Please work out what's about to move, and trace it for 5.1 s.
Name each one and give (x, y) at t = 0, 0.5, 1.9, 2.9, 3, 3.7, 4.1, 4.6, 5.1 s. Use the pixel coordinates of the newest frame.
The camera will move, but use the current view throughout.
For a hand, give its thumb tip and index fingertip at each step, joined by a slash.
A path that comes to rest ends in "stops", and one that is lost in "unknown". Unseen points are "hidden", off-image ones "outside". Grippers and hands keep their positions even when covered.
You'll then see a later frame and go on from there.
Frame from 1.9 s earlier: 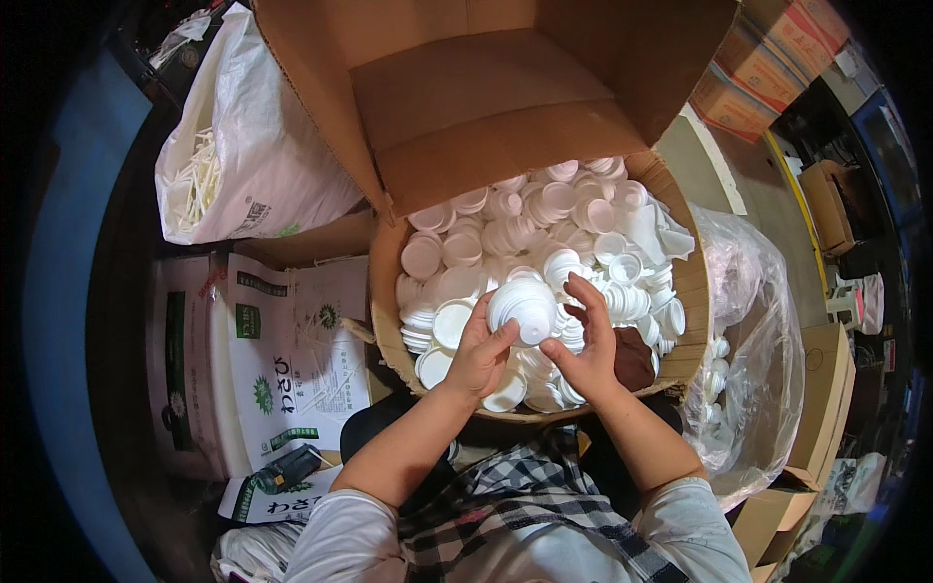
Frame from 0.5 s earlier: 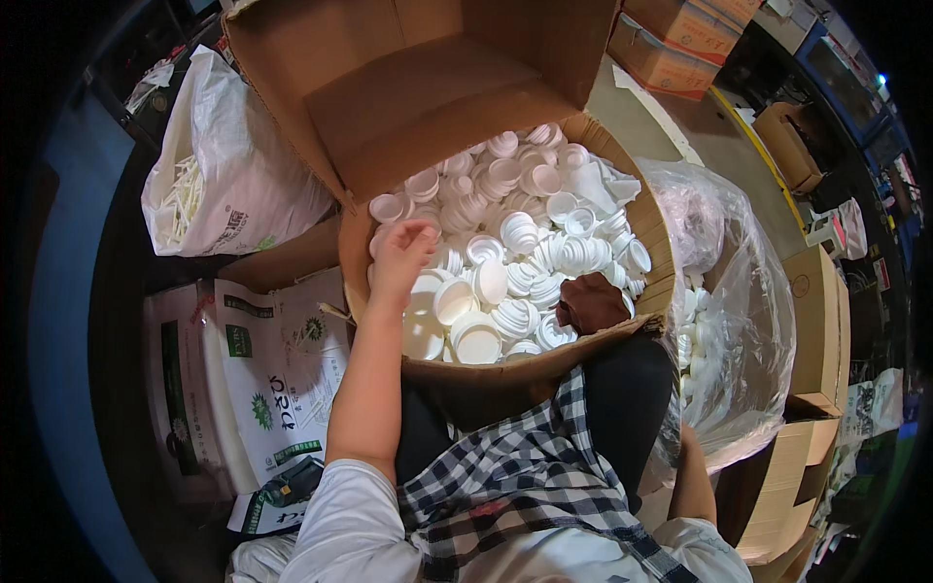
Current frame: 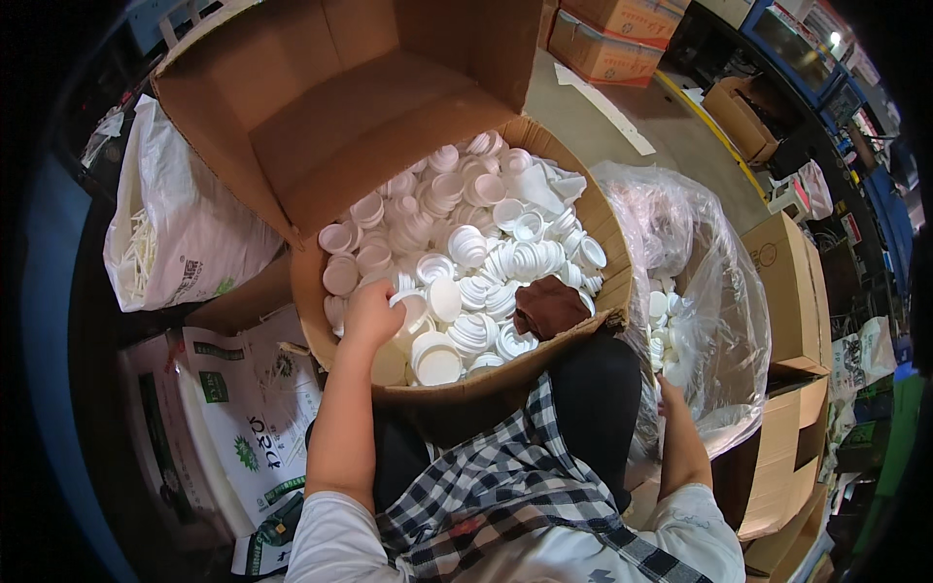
wide white plastic lid: (410, 310) (427, 283) (426, 293) (430, 297) (432, 296) (434, 289) (441, 293) (457, 304) (652, 216)
white stepped plastic lid stack: hidden hidden (463, 285) (448, 300) (449, 299) (444, 300) (447, 305) (462, 313) (652, 210)
left hand: (401, 305)/(390, 300) (395, 277)/(425, 267) (395, 293)/(420, 275) (409, 298)/(429, 278) (409, 298)/(429, 277) (435, 314)/(426, 283) (437, 319)/(429, 285) (472, 338)/(446, 304) (321, 268)/(316, 262)
right hand: (657, 377)/(658, 385) (563, 262)/(570, 256) (459, 318)/(466, 253) (456, 330)/(448, 269) unknown

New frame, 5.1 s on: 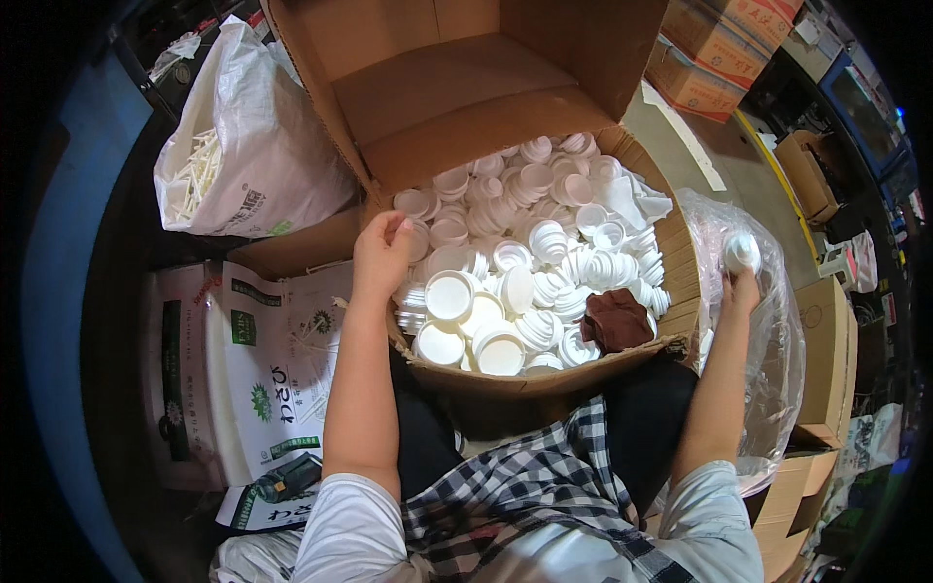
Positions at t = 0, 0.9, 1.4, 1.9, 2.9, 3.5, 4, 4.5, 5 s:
wide white plastic lid: (449, 296) (479, 241) (481, 234) (500, 274) (527, 274) (550, 274) (549, 278) (728, 307) hidden
white stepped plastic lid stack: (548, 240) (548, 240) (555, 232) (576, 255) (540, 272) (555, 277) (554, 283) (728, 300) hidden
left hand: (411, 224)/(406, 217) (457, 238)/(466, 228) (445, 231)/(484, 218) (439, 236)/(494, 227) (511, 273)/(532, 244) (552, 306)/(537, 261) (546, 302)/(530, 266) (474, 276)/(467, 265) (496, 344)/(489, 331)
right hand: (742, 263)/(738, 259) (668, 241)/(669, 226) (548, 242)/(575, 214) (625, 245)/(589, 222) (541, 312)/(557, 251) (591, 253)/(569, 239) (576, 237)/(553, 260) (716, 309)/(718, 306) (723, 265)/(736, 265)

